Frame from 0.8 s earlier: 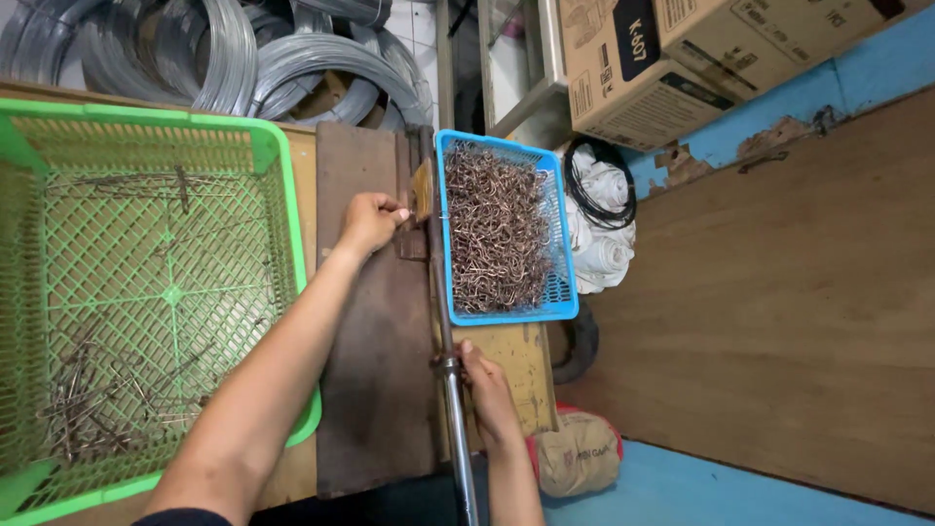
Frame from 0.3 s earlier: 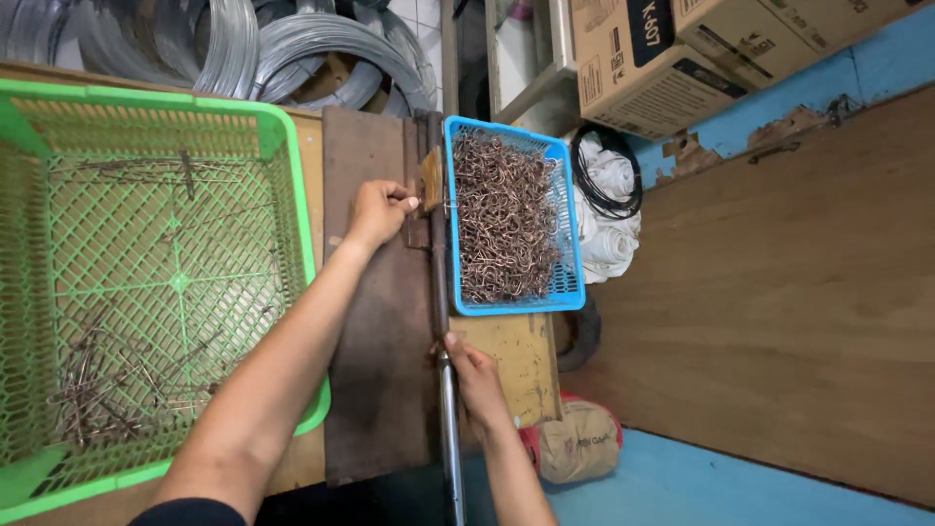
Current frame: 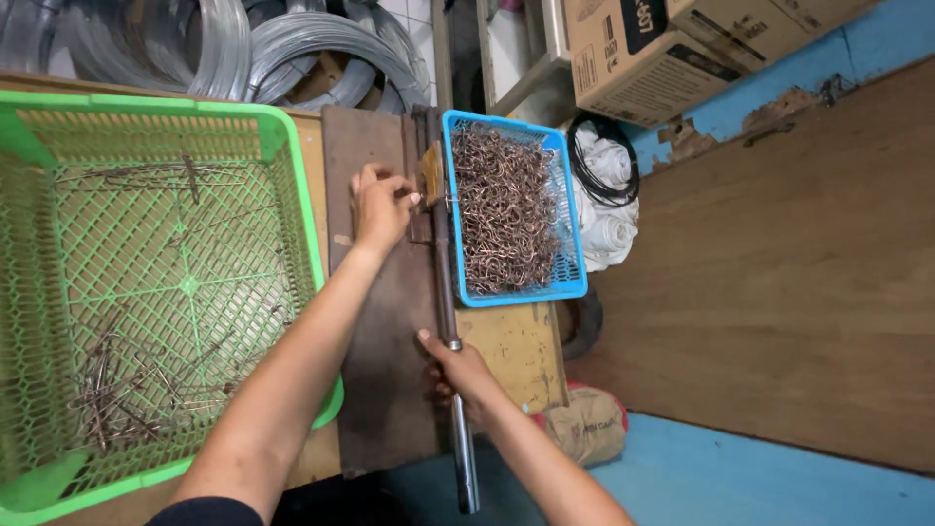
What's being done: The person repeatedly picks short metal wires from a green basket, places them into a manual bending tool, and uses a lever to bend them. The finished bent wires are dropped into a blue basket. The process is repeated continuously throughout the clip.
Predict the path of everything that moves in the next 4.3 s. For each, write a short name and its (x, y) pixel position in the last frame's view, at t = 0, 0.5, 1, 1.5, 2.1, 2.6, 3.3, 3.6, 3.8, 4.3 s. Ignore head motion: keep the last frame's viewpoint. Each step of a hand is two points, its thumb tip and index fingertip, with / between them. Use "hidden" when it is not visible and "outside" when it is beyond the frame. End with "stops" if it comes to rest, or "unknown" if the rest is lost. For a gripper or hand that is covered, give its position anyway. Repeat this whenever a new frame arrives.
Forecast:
metal bending lever: (449, 310) (444, 311) (435, 295) (435, 297) (463, 330) (445, 337) (434, 498) stops
short copper-colored wire: (428, 197) (429, 200) hidden hidden (430, 220) (412, 236) (406, 262) (385, 261) (381, 261) (427, 258)
left hand: (416, 199)/(412, 191) (419, 194)/(416, 195) (420, 194)/(414, 194) (419, 197)/(413, 197) (419, 221)/(416, 216) (392, 247)/(385, 242) (390, 266)/(386, 257) (372, 268)/(364, 261) (367, 268)/(359, 263) (410, 257)/(404, 253)
right hand: (424, 334)/(435, 357) (419, 342)/(431, 361) (430, 338)/(440, 354) (424, 342)/(432, 365) (505, 303)/(466, 358) (445, 328)/(439, 368) (417, 262)/(426, 257) (395, 259)/(404, 255) (390, 259)/(399, 258) (438, 259)/(449, 258)

